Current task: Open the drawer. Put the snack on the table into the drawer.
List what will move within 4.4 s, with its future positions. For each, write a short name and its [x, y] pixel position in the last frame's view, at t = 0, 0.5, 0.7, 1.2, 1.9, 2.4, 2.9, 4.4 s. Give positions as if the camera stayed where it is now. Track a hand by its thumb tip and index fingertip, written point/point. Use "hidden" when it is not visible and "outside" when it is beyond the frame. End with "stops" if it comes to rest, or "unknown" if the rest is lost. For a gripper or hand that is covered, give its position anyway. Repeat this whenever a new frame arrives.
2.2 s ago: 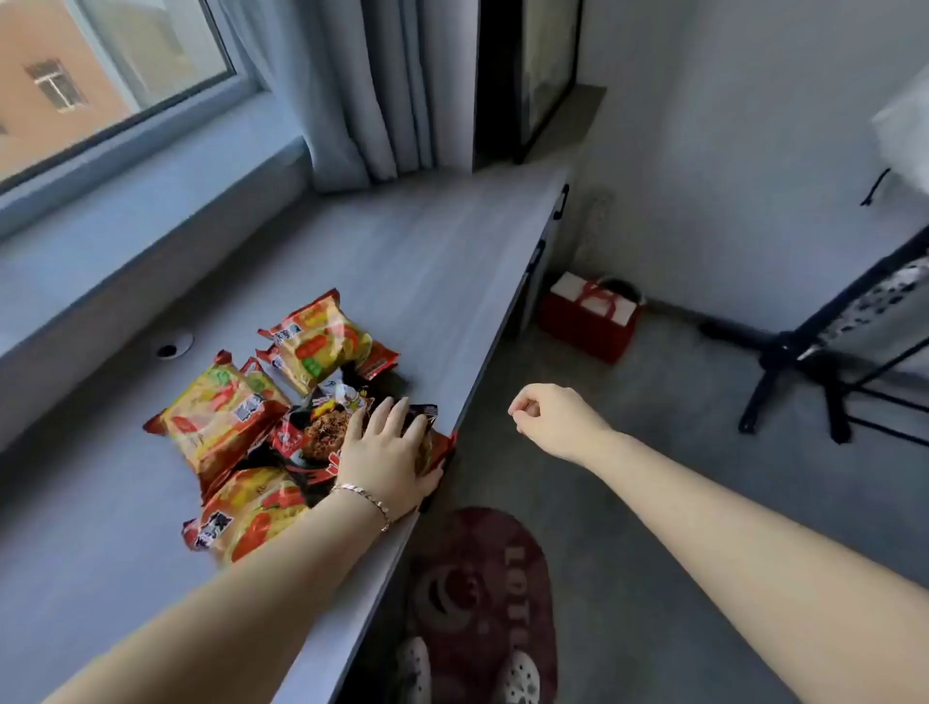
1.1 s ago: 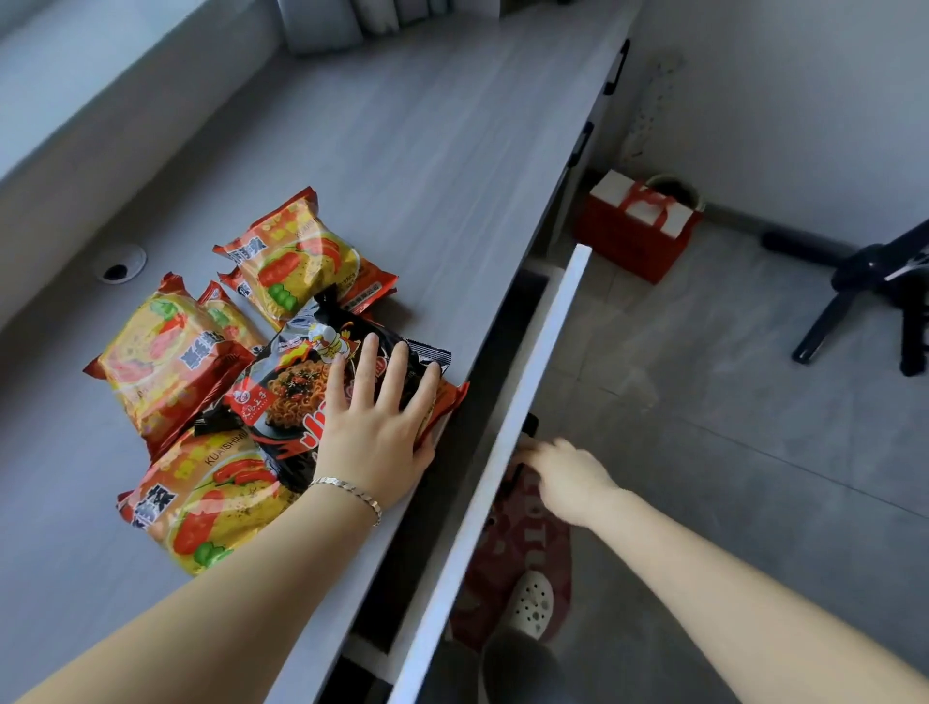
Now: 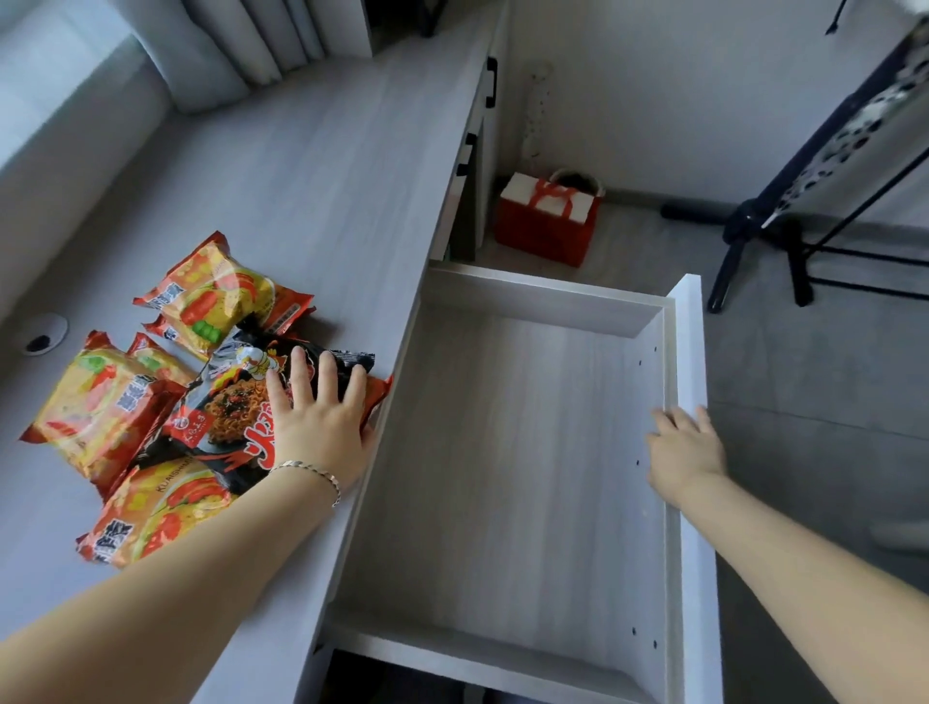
grey wooden drawer: [515, 479] [541, 453] stops
black noodle packet: [254, 406] [255, 409] [264, 412] [291, 412] [582, 396] [562, 409] [545, 390] [545, 390]
orange-yellow noodle packet: [163, 515] [163, 515] [137, 557] [135, 546] [503, 418] [480, 443] [432, 443] [432, 443]
orange-yellow noodle packet: [370, 395] [370, 395] [370, 395] [370, 395] [370, 395] [370, 395] [315, 428] [581, 439]
orange-yellow noodle packet: hidden [204, 562] [204, 562] [204, 562] [204, 562] [204, 562] [194, 545] [467, 457]
left hand: [364, 440]/[346, 385] [234, 445]/[171, 410] [254, 509]/[155, 430] [257, 501]/[157, 406] [553, 422]/[506, 371] [503, 412]/[484, 392] [246, 467]/[180, 452] [427, 372]/[436, 373]
right hand: [657, 463]/[652, 437] [261, 417]/[315, 325] [246, 440]/[326, 341] [298, 402]/[349, 363] [581, 410]/[596, 432] [549, 410]/[543, 401] [317, 430]/[385, 390] [509, 398]/[493, 397]

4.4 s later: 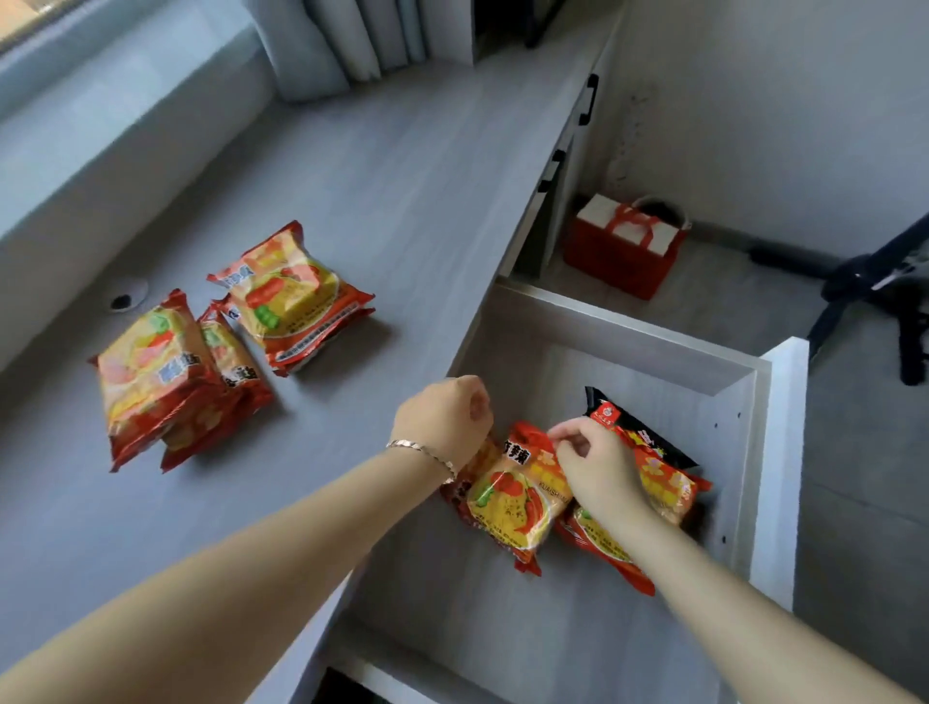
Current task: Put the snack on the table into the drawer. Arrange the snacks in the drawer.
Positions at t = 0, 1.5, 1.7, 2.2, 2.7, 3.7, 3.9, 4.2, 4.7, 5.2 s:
orange-yellow noodle packet: [634, 505] [615, 520] stops
orange-yellow noodle packet: [152, 375] [531, 429] [529, 442] [511, 415] stops
orange-yellow noodle packet: [286, 290] [641, 436] [635, 433] [655, 414] stops
orange-yellow noodle packet: [218, 385] [218, 385] [218, 385] [173, 371] [179, 378] [474, 609] [461, 620] [447, 605] [458, 609] [421, 594]
orange-yellow noodle packet: [316, 334] [316, 334] [316, 334] [316, 334] [294, 329] [618, 477] stops
left hand: [475, 397]/[484, 399] [561, 470]/[534, 415] [559, 467]/[532, 444] [269, 362]/[206, 319] [252, 385]/[190, 353] [423, 645]/[513, 552] [409, 621]/[452, 533] [398, 561]/[388, 536] [386, 567]/[389, 572] [417, 595]/[440, 538]
right hand: [559, 442]/[541, 437] [625, 445]/[647, 438] [618, 444]/[622, 437] [324, 349]/[356, 296] [279, 370]/[360, 302] [503, 559]/[497, 548] [492, 576]/[490, 572] [491, 561]/[493, 559] [504, 590]/[502, 597] [458, 576]/[464, 574]

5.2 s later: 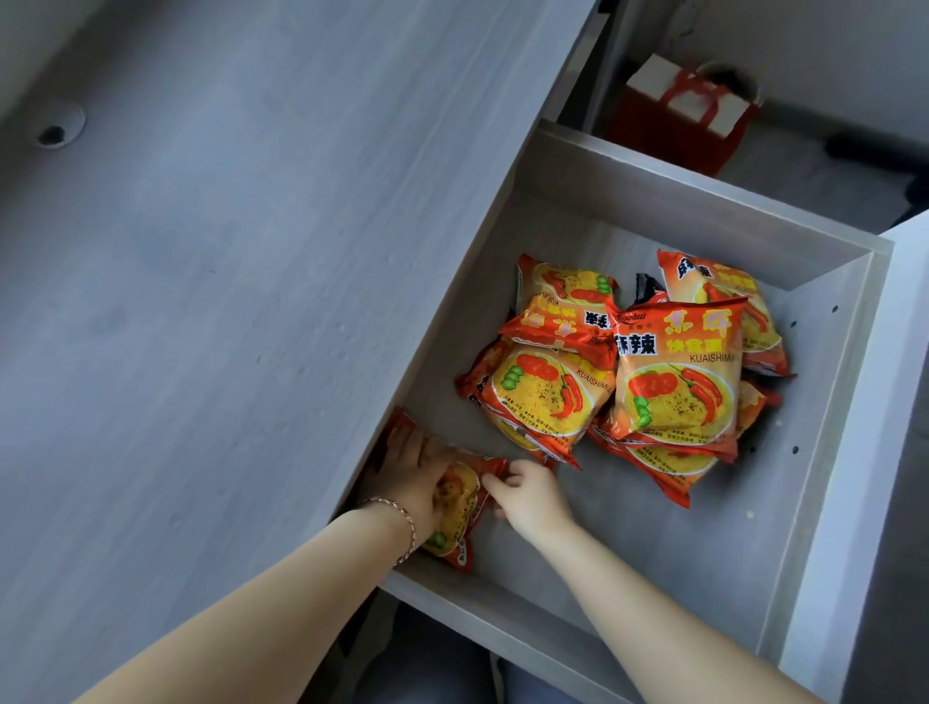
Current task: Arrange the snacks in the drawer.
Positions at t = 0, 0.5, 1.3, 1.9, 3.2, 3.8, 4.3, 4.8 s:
orange-yellow noodle packet: hidden hidden [522, 408] [519, 405] [469, 391] hidden hidden hidden
orange-yellow noodle packet: [544, 383] [551, 381] [441, 476] [440, 484] stops
orange-yellow noodle packet: [566, 295] [566, 295] [566, 295] [566, 295] [566, 295] [566, 295] [566, 295] [526, 272]
orange-yellow noodle packet: [678, 377] [678, 377] [678, 377] [678, 377] [596, 362] [471, 386] [479, 392] [474, 382]
left hand: [434, 493]/[459, 437] [500, 396]/[467, 362] [451, 487]/[407, 405] [472, 542]/[467, 446] [485, 465]/[463, 384] [477, 437]/[454, 369] [509, 423]/[495, 338] [511, 379]/[489, 331]
right hand: [479, 477]/[485, 474] [553, 415]/[556, 424] [470, 480]/[466, 453] [540, 409]/[591, 416] [557, 395]/[646, 306] [508, 354]/[544, 321] [528, 385]/[502, 407] [544, 313]/[538, 316]

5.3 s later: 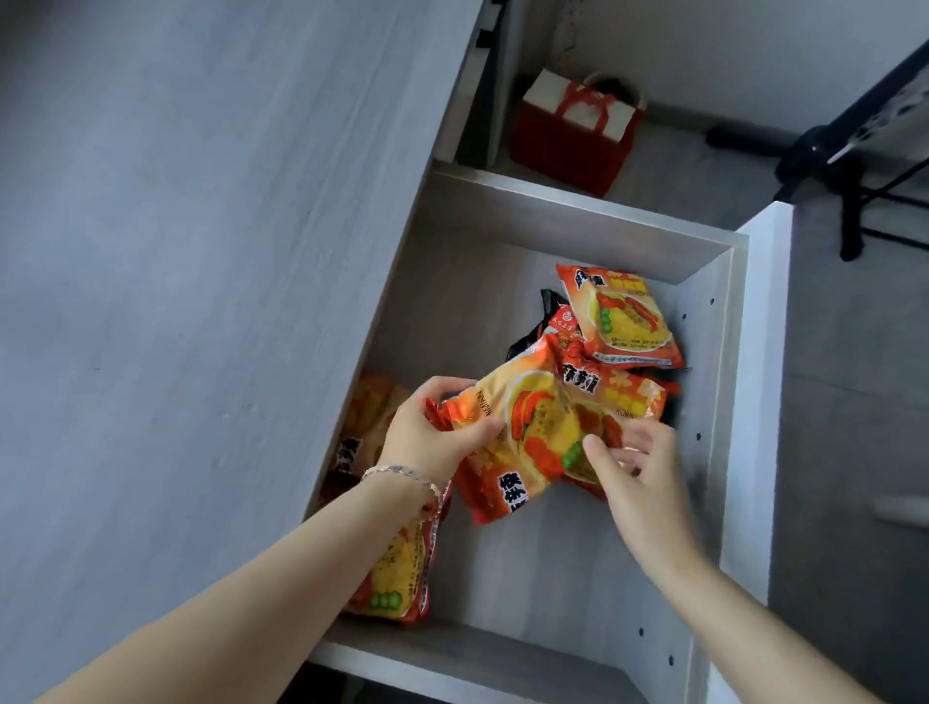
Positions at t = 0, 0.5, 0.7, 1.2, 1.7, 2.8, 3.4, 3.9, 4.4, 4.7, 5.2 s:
black noodle packet: [556, 337] [556, 337] [556, 337] [556, 337] [556, 337] [556, 337] [556, 337] [556, 337] [556, 337] [556, 337] [597, 370]
orange-yellow noodle packet: [613, 406] [613, 406] [613, 406] [600, 429] [537, 556] [524, 592] [518, 597] [513, 583] stops
orange-yellow noodle packet: [530, 428] [515, 603] [511, 601] [525, 630] [525, 630] hidden hidden hidden hidden hidden hidden
orange-yellow noodle packet: [621, 316] [621, 316] [621, 316] [621, 316] [621, 316] [621, 316] [621, 316] [626, 308] [531, 459] [523, 476] [531, 477]
left hand: [507, 422]/[489, 390] [473, 535]/[479, 521] [472, 550]/[483, 505] [428, 494]/[438, 441] [430, 553]/[429, 459] [558, 627]/[550, 516] [551, 605]/[536, 520] [467, 457]/[461, 398] [463, 463]/[453, 400] [462, 467]/[454, 402] [393, 315]/[391, 244]
right hand: [581, 437]/[601, 419] [527, 550]/[518, 532] [518, 550]/[511, 530] [561, 406]/[655, 431] [544, 561]/[550, 525] [610, 456]/[587, 463] [617, 421]/[614, 419] [592, 336]/[656, 298] [521, 507]/[518, 426] [512, 494]/[495, 446] [585, 376]/[664, 368]

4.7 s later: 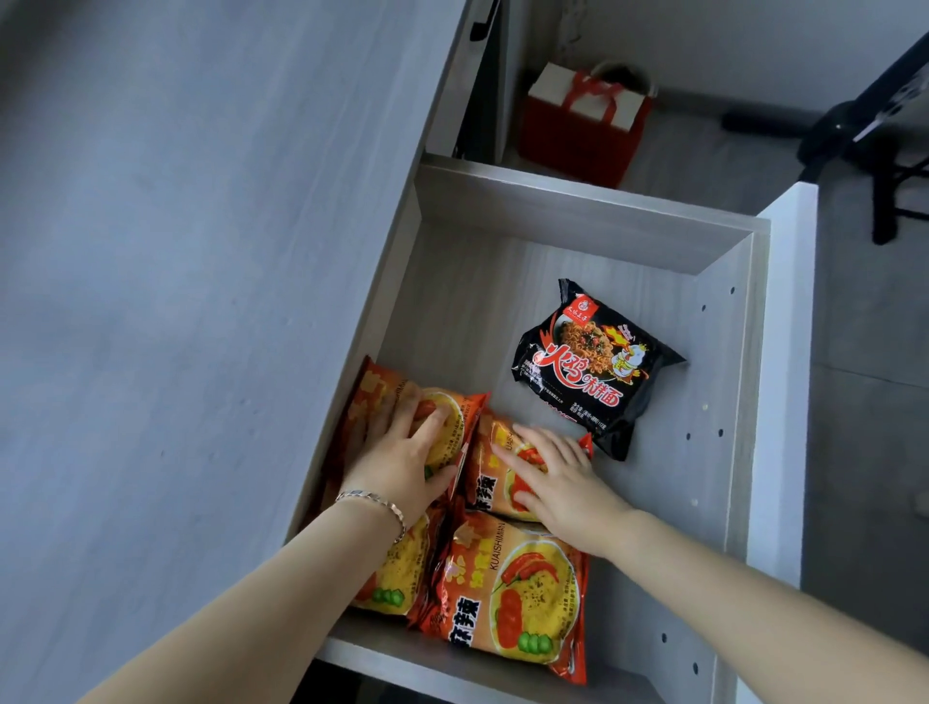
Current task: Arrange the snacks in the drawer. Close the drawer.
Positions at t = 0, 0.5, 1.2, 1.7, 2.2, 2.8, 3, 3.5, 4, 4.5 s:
grey wooden drawer: [544, 438] [544, 438] [544, 438] [544, 438] [544, 438] [538, 455] [540, 446] [414, 420] [356, 417] hidden
black noodle packet: [592, 363] [596, 360] [436, 315] [444, 321] [438, 316] [438, 316] [438, 316] hidden hidden hidden
left hand: [458, 459]/[451, 395] [382, 307]/[378, 236] [380, 299]/[351, 236] [383, 303]/[351, 236] [381, 294]/[343, 219] [371, 385]/[350, 306] [354, 383]/[346, 316] [323, 371]/[339, 335] [320, 385]/[337, 349] [312, 354]/[329, 342]
right hand: [511, 487]/[495, 439] [586, 366]/[669, 356] [445, 307]/[451, 262] [474, 314]/[507, 301] [497, 344]/[508, 306] [781, 441]/[799, 412] [776, 459]/[794, 413] [533, 388]/[540, 349] [369, 383]/[343, 333] [413, 347]/[395, 358]

